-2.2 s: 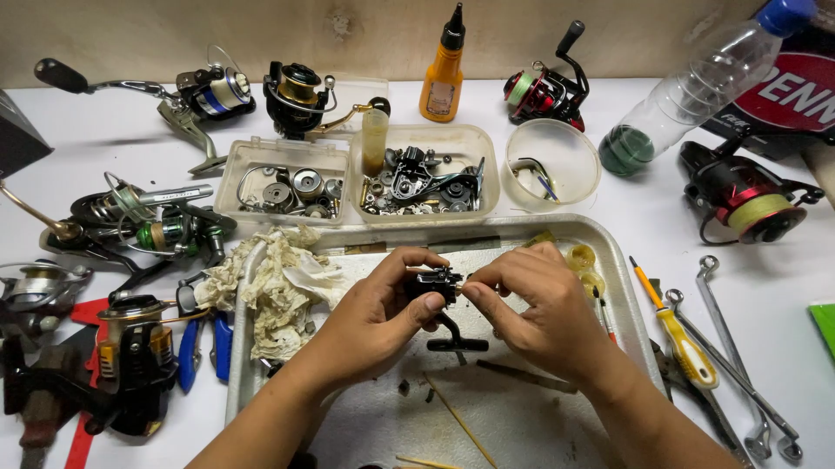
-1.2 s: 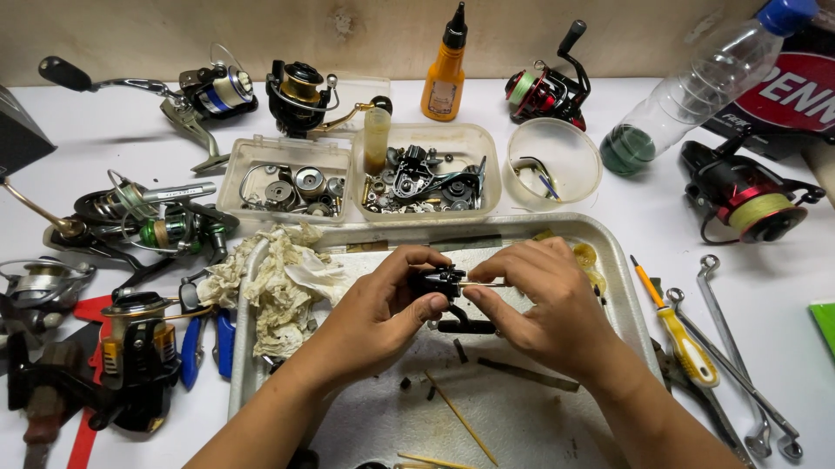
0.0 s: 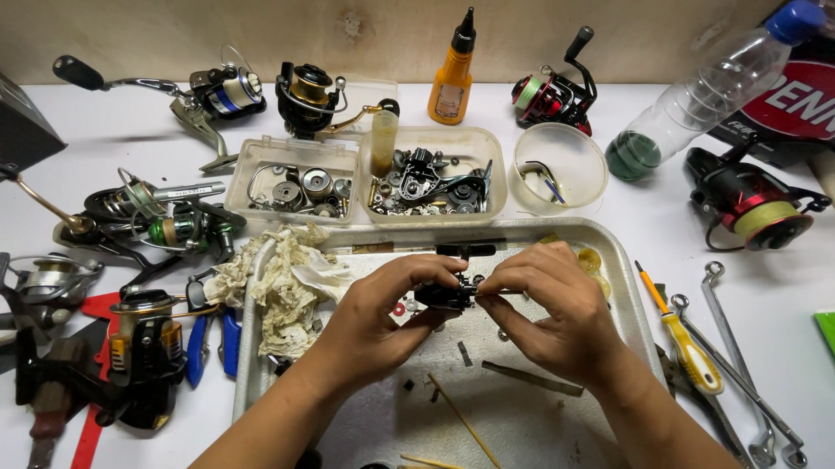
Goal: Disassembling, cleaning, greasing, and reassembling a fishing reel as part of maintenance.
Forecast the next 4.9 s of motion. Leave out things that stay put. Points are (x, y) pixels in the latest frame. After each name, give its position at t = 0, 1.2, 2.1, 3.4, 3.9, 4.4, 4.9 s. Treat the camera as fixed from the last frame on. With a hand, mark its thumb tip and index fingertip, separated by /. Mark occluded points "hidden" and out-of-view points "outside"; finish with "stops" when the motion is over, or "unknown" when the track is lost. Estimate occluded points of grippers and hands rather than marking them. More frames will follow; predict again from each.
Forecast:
black fishing reel body with shaft: (446, 293) (458, 304) (462, 309) (436, 300) stops
left hand: (448, 315)/(454, 284) (460, 325)/(479, 288) (458, 322)/(477, 288) (439, 323)/(458, 276) stops
right hand: (479, 295)/(484, 295) (477, 308)/(478, 284) (502, 289)/(495, 270) (478, 311)/(477, 290) (475, 301)/(479, 298) (473, 295)/(479, 294) (466, 302)/(475, 295)

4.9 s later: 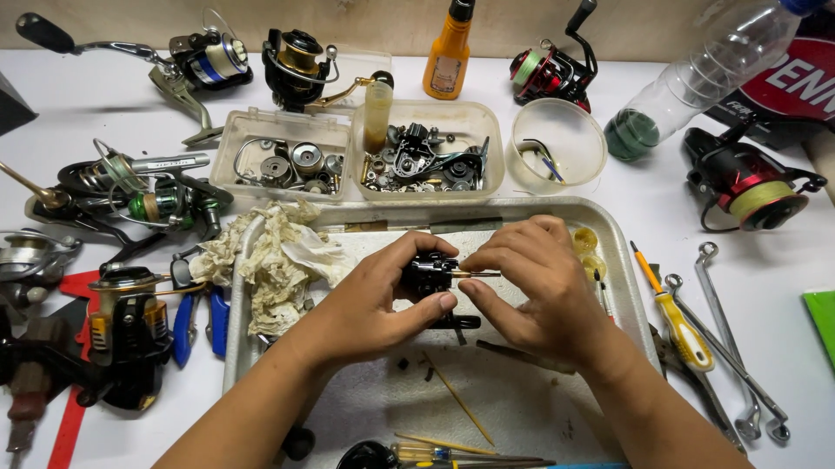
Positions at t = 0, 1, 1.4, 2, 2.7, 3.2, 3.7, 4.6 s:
left hand: (451, 298)/(455, 257) (452, 303)/(457, 261) (454, 302)/(457, 259) (453, 302)/(456, 259) (453, 304)/(458, 260) (455, 305)/(457, 261) (462, 313)/(459, 263) (452, 307)/(459, 263)

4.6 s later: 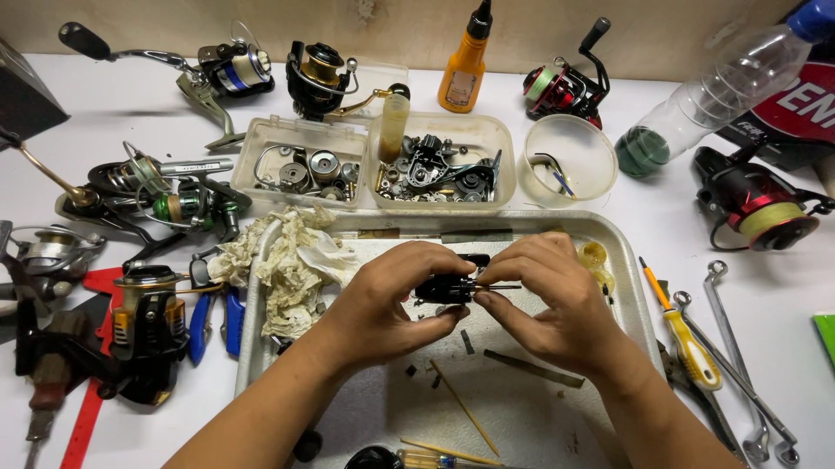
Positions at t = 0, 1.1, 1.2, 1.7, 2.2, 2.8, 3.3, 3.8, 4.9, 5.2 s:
black fishing reel body with shaft: (446, 287) (458, 261) (456, 257) (436, 291) (437, 293) (435, 292) (436, 293) (436, 298) (434, 295) (429, 292)
left hand: (463, 313)/(472, 270) (458, 293)/(439, 195) (462, 283)/(453, 209) (442, 311)/(452, 266) (441, 316)/(451, 282) (440, 315)/(448, 280) (440, 315)/(448, 281) (439, 322)/(450, 287) (436, 321)/(450, 284) (432, 321)/(448, 278)
right hand: (473, 296)/(483, 288) (489, 277)/(492, 267) (488, 274)/(490, 262) (467, 298)/(467, 298) (467, 299)/(469, 299) (470, 299)/(468, 302) (467, 300)/(468, 300) (469, 299)/(468, 309) (463, 302)/(473, 301) (461, 298)/(467, 296)

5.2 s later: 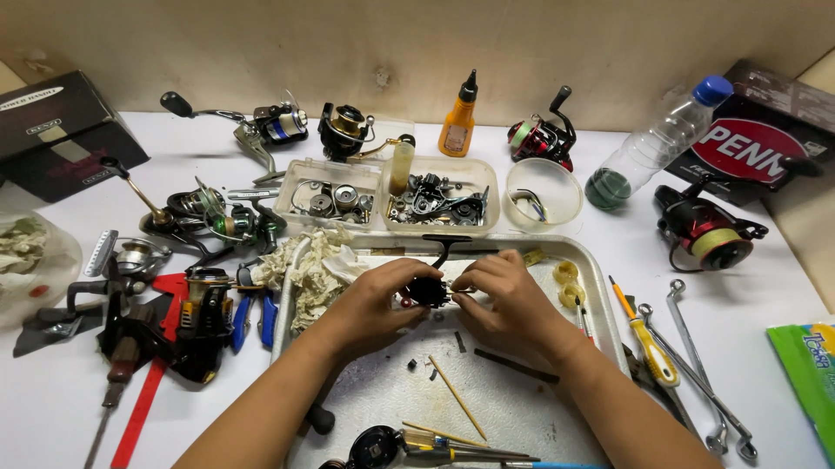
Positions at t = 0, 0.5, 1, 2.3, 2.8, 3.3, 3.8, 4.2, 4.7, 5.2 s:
black fishing reel body with shaft: (427, 289) (430, 284) (428, 274) (437, 265) (431, 268) (432, 270) (434, 275) stops
left hand: (429, 313)/(441, 278) (429, 304)/(440, 275) (424, 292)/(436, 268) (438, 287)/(452, 248) (436, 285)/(443, 244) (436, 287)/(443, 243) (438, 295)/(445, 258) (439, 295)/(444, 257) (439, 290)/(448, 256) (439, 294)/(447, 265)
right hand: (452, 296)/(456, 293) (454, 289)/(458, 287) (457, 283)/(458, 286) (459, 273)/(461, 276) (459, 273)/(456, 278) (462, 276)/(459, 278) (460, 278)/(458, 283) (459, 280)/(457, 280) (457, 282)/(458, 277) (462, 282)/(463, 287)

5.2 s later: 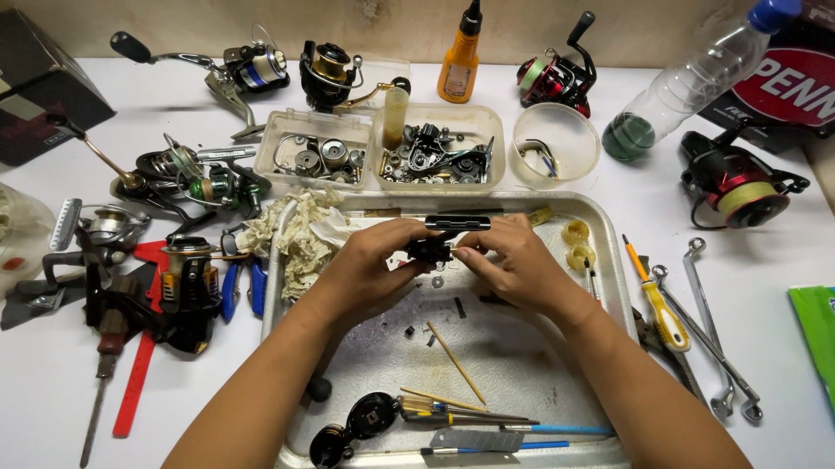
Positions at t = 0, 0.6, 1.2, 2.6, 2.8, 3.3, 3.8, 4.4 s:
black fishing reel body with shaft: (431, 248) (428, 247) (430, 204) (435, 180) (430, 176) (434, 180) (429, 185) (429, 191)
left hand: (432, 264)/(440, 234) (429, 265)/(437, 232) (437, 225)/(445, 170) (442, 202)/(435, 153) (439, 200)/(432, 152) (439, 205)/(435, 157) (433, 211)/(431, 165) (434, 215)/(434, 171)
right hand: (458, 251)/(459, 255) (457, 245)/(455, 255) (463, 215)/(458, 218) (470, 181)/(459, 199) (462, 181)/(456, 184) (465, 189)/(460, 199) (461, 191)/(457, 208) (467, 191)/(459, 209)

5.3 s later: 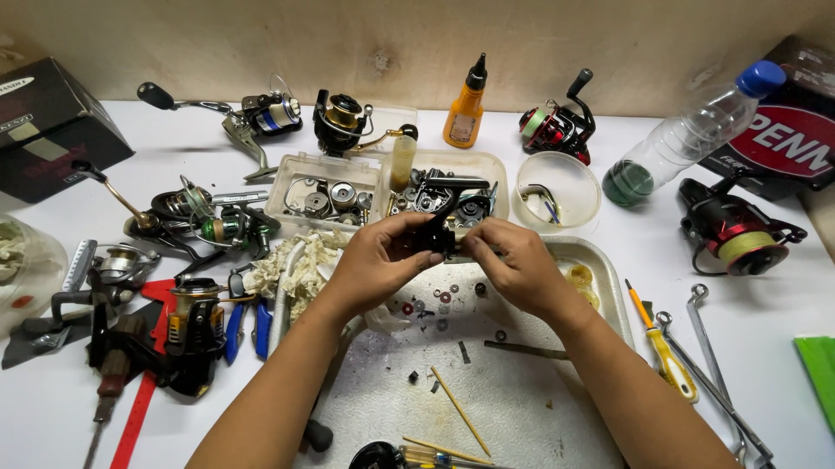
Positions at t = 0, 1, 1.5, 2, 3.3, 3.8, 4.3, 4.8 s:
black fishing reel body with shaft: (433, 237) (439, 237) (443, 242) (447, 240) (346, 183) (352, 183) (365, 178) (402, 197)
crumpled stained white tissue: (308, 266) (308, 266) (308, 266) (308, 266) (308, 266) (358, 291) (367, 299) (301, 269)
left hand: (435, 259)/(435, 218) (444, 258)/(444, 218) (456, 260)/(461, 242) (457, 263)/(461, 218) (330, 185)/(334, 162) (331, 186)/(338, 158) (356, 190)/(353, 152) (391, 211)/(398, 178)
right hand: (470, 238)/(465, 253) (467, 236)/(462, 237) (476, 236)/(471, 234) (478, 235)/(475, 245) (403, 312)/(399, 288) (372, 294)/(372, 290) (384, 307)/(378, 281) (672, 362)/(681, 343)

